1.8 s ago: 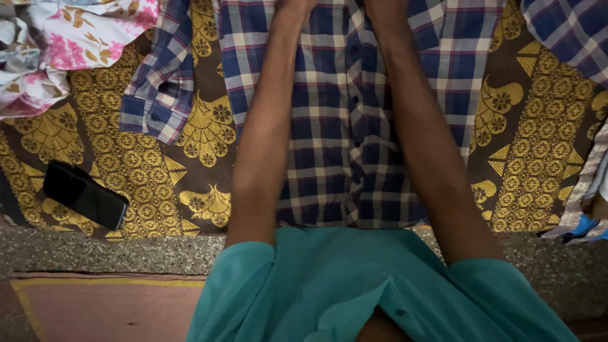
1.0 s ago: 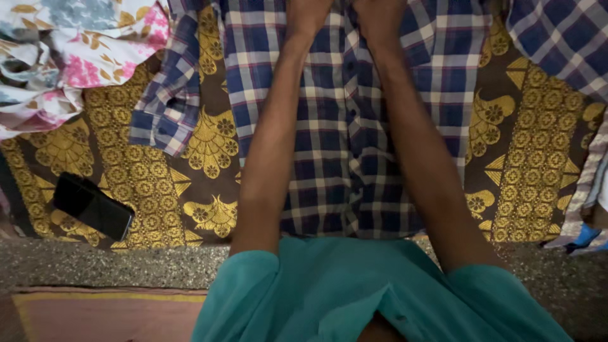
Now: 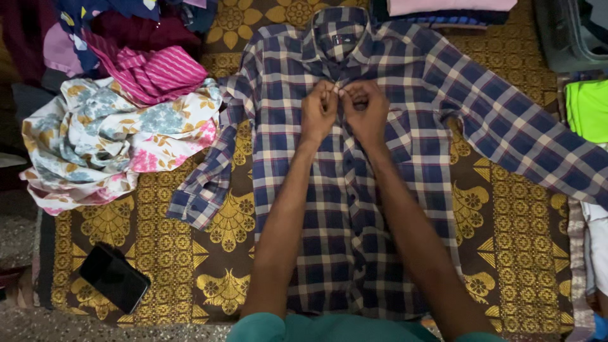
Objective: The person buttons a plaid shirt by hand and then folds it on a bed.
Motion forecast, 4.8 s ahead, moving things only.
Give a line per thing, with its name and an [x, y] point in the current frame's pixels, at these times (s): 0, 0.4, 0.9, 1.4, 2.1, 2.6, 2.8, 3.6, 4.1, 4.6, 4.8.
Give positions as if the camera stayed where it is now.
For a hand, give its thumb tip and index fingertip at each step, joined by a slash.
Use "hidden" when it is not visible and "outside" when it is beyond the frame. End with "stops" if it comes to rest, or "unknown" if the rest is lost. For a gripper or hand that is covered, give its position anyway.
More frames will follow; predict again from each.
blue plaid long-sleeved shirt: [350, 166] [350, 166] [351, 163] [351, 163] [352, 164] [351, 165] [350, 163] [353, 160] [352, 153] stops
left hand: [335, 89]/[335, 94] [335, 91]/[337, 94] [336, 93]/[336, 98] [338, 93]/[338, 96] [339, 93]/[341, 95] [340, 91]/[345, 93] [342, 88]/[341, 87] [339, 37]/[335, 30] [338, 47]/[338, 46] [340, 39]/[338, 36] [339, 42]/[335, 37]
right hand: [342, 91]/[347, 89] [346, 93]/[345, 90] [342, 99]/[345, 90] [350, 98]/[346, 88] [352, 99]/[348, 89] [349, 92]/[350, 87] [345, 91]/[349, 87] [370, 33]/[369, 26] [350, 48]/[353, 48] [347, 48]/[364, 25] [347, 48]/[364, 27]

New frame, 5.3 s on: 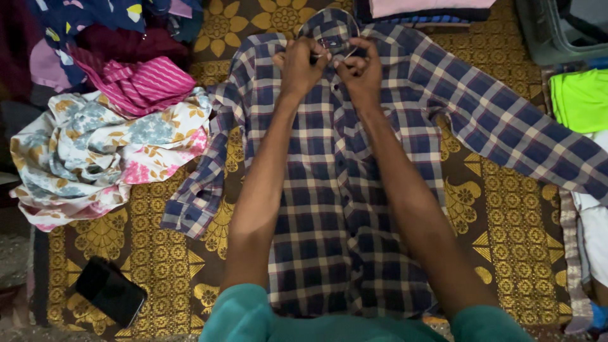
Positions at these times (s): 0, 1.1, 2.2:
blue plaid long-sleeved shirt: [344, 161] [352, 177] [363, 192]
left hand: [327, 58]/[321, 56] [295, 176]/[276, 152] [285, 301]/[270, 300]
right hand: [335, 64]/[351, 42] [418, 158]/[421, 142] [465, 290]/[470, 287]

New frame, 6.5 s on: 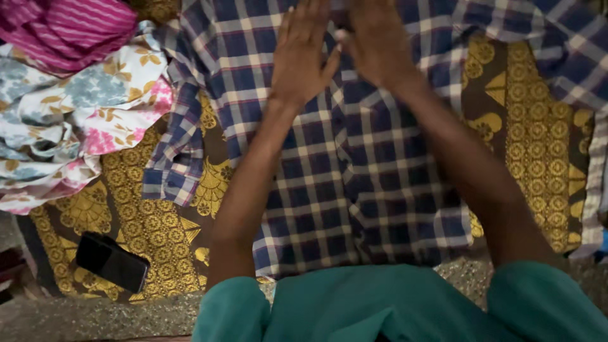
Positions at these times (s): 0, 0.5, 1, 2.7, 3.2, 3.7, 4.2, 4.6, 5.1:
blue plaid long-sleeved shirt: [338, 116] [340, 116] [342, 112] [355, 165] [355, 172] [360, 177] stops
left hand: [337, 48]/[326, 4] [340, 48]/[327, 4] [342, 48]/[331, 17] [376, 156]/[374, 134] [351, 307]/[365, 278] [319, 284]/[326, 260] [330, 276]/[324, 267] [375, 246]/[372, 216] [370, 273]/[369, 239]

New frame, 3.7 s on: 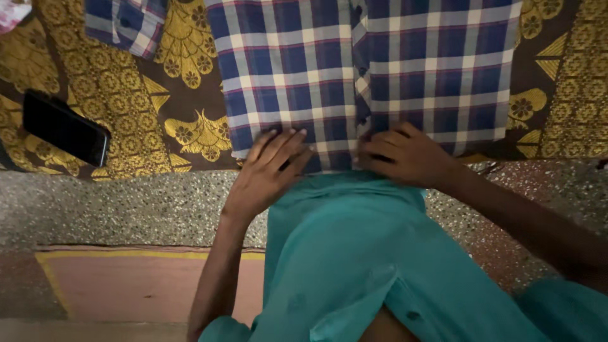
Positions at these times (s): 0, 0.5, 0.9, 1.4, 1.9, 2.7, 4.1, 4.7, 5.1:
blue plaid long-sleeved shirt: [361, 43] [361, 39] [359, 40] [362, 44] [360, 42] [344, 25] [334, 23] [342, 32] [346, 31]
left hand: [299, 178]/[308, 150] [312, 169]/[305, 159] [369, 135]/[370, 96] [360, 167]/[363, 126] [371, 169]/[371, 120] [331, 126]/[322, 93] [256, 124]/[244, 98] [344, 84]/[345, 55] [354, 78]/[351, 42]
right hand: [373, 172]/[360, 162] [373, 146]/[374, 137] [376, 118]/[373, 111] [379, 100]/[375, 90] [353, 70]/[356, 13] [315, 37]/[315, 30] [332, 11]/[331, 13] [341, 8]/[337, 2] [342, 8]/[337, 11]

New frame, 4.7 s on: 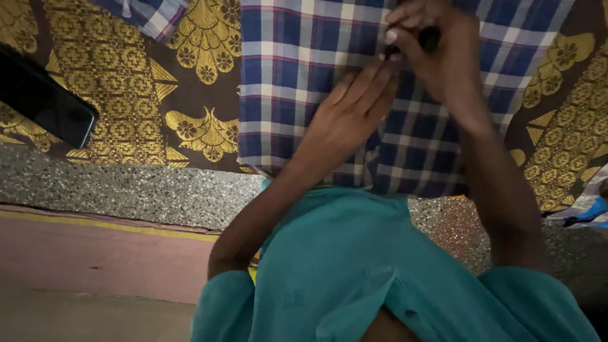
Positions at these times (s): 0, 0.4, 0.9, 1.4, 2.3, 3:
left hand: [378, 105]/[388, 78] [385, 100]/[393, 66] [381, 110]/[394, 66] [380, 112]/[394, 67] [384, 106]/[394, 69] [381, 107]/[394, 72]
right hand: [393, 32]/[393, 25] [393, 31]/[388, 33] [412, 47]/[411, 54] [417, 59]/[419, 47] [403, 48]/[410, 39] [398, 32]/[400, 29]

